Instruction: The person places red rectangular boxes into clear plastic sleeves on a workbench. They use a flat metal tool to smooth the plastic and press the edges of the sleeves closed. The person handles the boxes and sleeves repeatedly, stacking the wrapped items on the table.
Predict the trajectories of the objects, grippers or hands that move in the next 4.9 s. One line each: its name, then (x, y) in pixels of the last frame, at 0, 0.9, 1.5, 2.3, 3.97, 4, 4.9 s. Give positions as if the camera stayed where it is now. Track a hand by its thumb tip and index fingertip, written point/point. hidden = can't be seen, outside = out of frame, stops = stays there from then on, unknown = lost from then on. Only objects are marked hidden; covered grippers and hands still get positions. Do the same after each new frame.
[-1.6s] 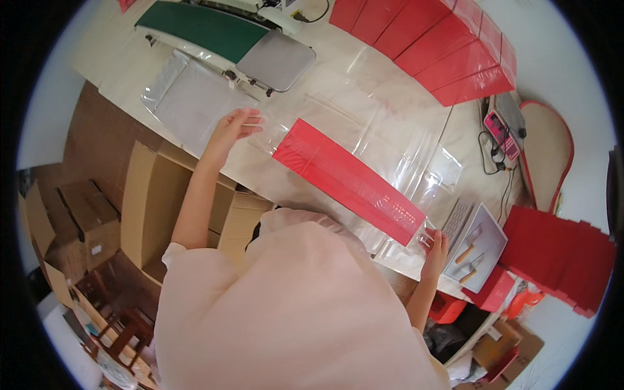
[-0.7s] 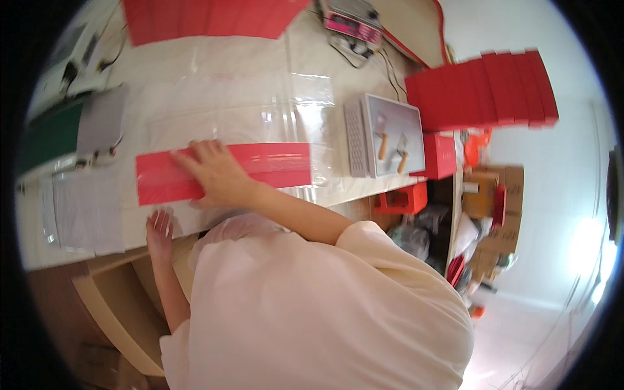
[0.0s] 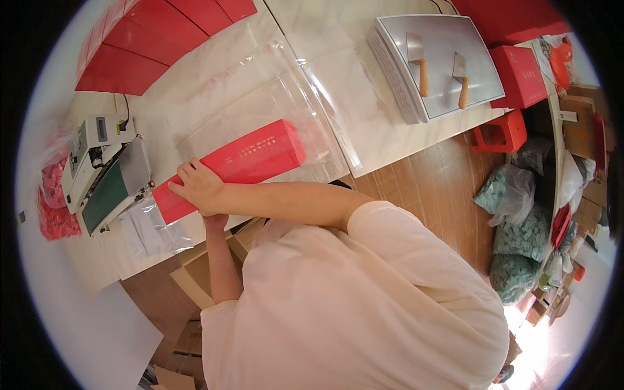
red box in clear plastic sleeve: (234, 168) (197, 187) (208, 182) (196, 175) stops
large metal spatula with wooden handle: (419, 62) (419, 62) (421, 66) (313, 157) (259, 195) (263, 195) (305, 156)
left hand: (199, 197)/(210, 183) (146, 223)/(145, 202) (251, 184)/(219, 170) (214, 179)/(210, 196) (180, 226)/(172, 228) (173, 225)/(164, 227) (202, 199)/(192, 201)
right hand: (201, 205)/(175, 183) (260, 194)/(247, 142) (416, 72)/(424, 68) (354, 155)/(357, 140) (304, 189)/(307, 178) (309, 188)/(312, 178) (354, 151)/(358, 140)

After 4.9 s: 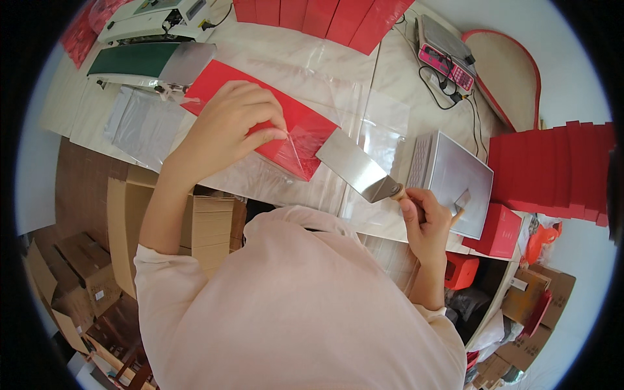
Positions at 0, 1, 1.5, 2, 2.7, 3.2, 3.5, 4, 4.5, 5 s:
large metal spatula with wooden handle: (371, 177) (312, 160) (338, 192) (339, 149) (384, 135) (451, 173) (451, 186) (431, 170) (345, 136) (356, 128)
left hand: (277, 137)/(268, 131) (280, 111)/(278, 108) (280, 110)/(279, 107) (280, 108)/(280, 99) (302, 114)/(299, 111) (149, 57)/(154, 48) (153, 81)/(172, 68) (174, 74)/(171, 61) (304, 107)/(325, 78) (295, 125)/(297, 124)
right hand: (400, 198)/(404, 194) (347, 191)/(359, 183) (366, 222)/(377, 213) (363, 174)/(376, 175) (355, 158)/(366, 160) (456, 180)/(446, 186) (450, 193)/(448, 199) (438, 184)/(434, 182) (369, 169)/(376, 165) (363, 166)/(376, 173)

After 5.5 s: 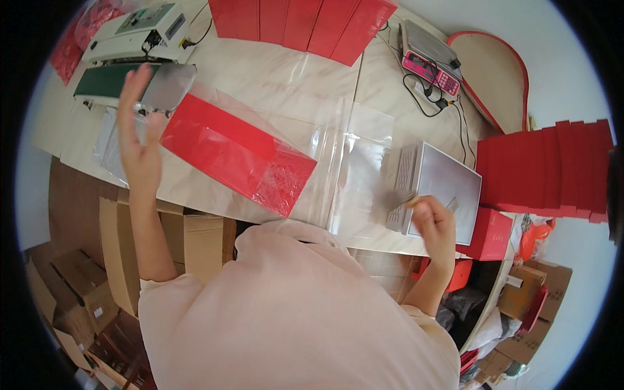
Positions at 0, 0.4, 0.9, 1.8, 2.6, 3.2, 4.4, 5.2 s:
red box in clear plastic sleeve: (239, 153) (239, 153) (230, 159) (326, 186) (262, 149) (255, 145) (269, 138) (273, 141)
large metal spatula with wooden handle: (408, 204) (438, 201) (424, 210) (424, 210) (424, 210) (448, 207) (412, 217) (382, 220)
left hand: (158, 108)/(149, 71) (140, 128)/(160, 107) (151, 120)/(183, 104) (339, 178)/(340, 144) (310, 209)/(271, 188) (158, 128)/(159, 114) (336, 185)/(317, 183) (304, 162)/(297, 151)
right hand: (417, 202)/(409, 205) (437, 208)/(440, 214) (277, 214)/(288, 166) (390, 144)/(376, 122) (234, 113)/(226, 126) (435, 207)/(437, 206) (412, 227)/(419, 221) (386, 223)/(396, 218)

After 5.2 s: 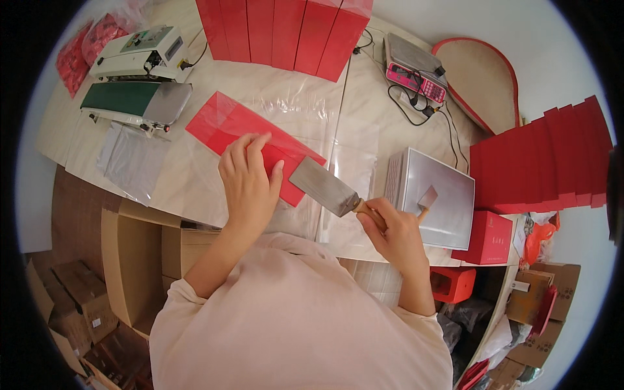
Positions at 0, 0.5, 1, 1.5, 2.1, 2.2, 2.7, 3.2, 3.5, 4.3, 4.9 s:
large metal spatula with wooden handle: (336, 195) (331, 175) (360, 199) (327, 171) (290, 183) (297, 179) (294, 185) (276, 190) (292, 198) (255, 198) (294, 195)
left hand: (278, 160)/(270, 149) (279, 160)/(277, 158) (276, 166)/(276, 161) (268, 170)/(268, 165) (272, 217)/(261, 190) (273, 215)/(263, 190) (262, 200)/(262, 188) (279, 171)/(271, 165) (286, 165)/(278, 161) (290, 162)/(279, 156) (194, 105)/(202, 97)
right hand: (361, 216)/(371, 210) (354, 196)/(364, 193) (388, 214)/(393, 210) (359, 192)/(365, 192) (330, 209)/(336, 205) (341, 204)/(348, 200) (331, 210)/(340, 207) (326, 209)/(332, 204) (347, 215)/(353, 208) (310, 217)/(319, 214) (337, 221)/(349, 227)

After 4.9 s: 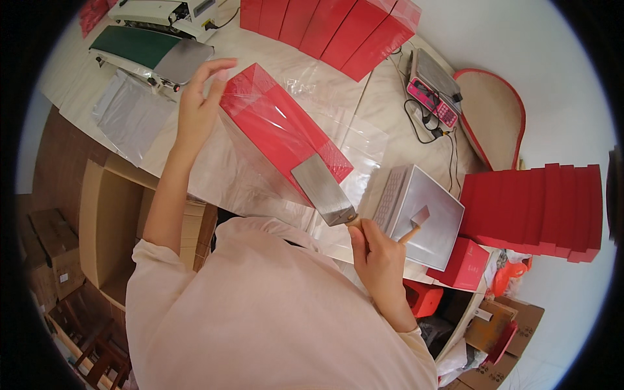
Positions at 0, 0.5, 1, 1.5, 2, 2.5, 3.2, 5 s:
red box in clear plastic sleeve: (285, 135) (286, 132) (283, 143) (282, 154) (283, 140) (279, 135) (281, 135) (287, 138)
large metal spatula with wooden handle: (331, 202) (302, 190) (268, 123) (219, 85) (280, 130) (288, 141) (328, 193) (416, 226)
left hand: (225, 72)/(234, 66) (211, 93)/(232, 87) (221, 101)/(243, 93) (226, 102)/(243, 96) (220, 95)/(239, 94) (220, 82)/(231, 75) (211, 80)/(223, 71) (196, 111)/(211, 105)
right hand: (350, 228)/(361, 236) (333, 215)/(341, 208) (297, 144)/(312, 147) (250, 96)/(267, 96) (305, 151)/(319, 148) (313, 168)/(328, 165) (344, 219)/(360, 221) (419, 223)/(428, 221)

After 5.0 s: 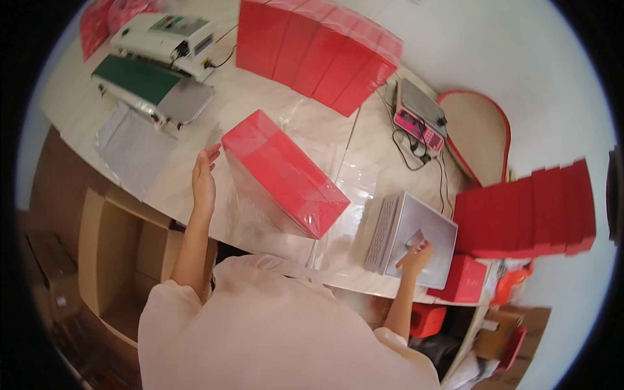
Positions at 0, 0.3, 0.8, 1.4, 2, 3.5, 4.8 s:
red box in clear plastic sleeve: (285, 175) (282, 181) (278, 193) (275, 155) (251, 171) (267, 177) (259, 170)
large metal spatula with wooden handle: (411, 247) (413, 243) (413, 243) (413, 243) (413, 243) (411, 242) (361, 233)
left hand: (199, 152)/(212, 145) (227, 202)/(240, 201) (266, 216)/(287, 224) (205, 145)/(232, 138) (199, 140)/(209, 118) (324, 197)/(309, 199) (311, 182)/(299, 183)
right hand: (414, 244)/(423, 241) (299, 169)/(312, 136) (248, 182)/(255, 115) (312, 268)/(357, 213) (285, 224)/(340, 183) (402, 248)/(411, 249) (379, 250)/(388, 244)

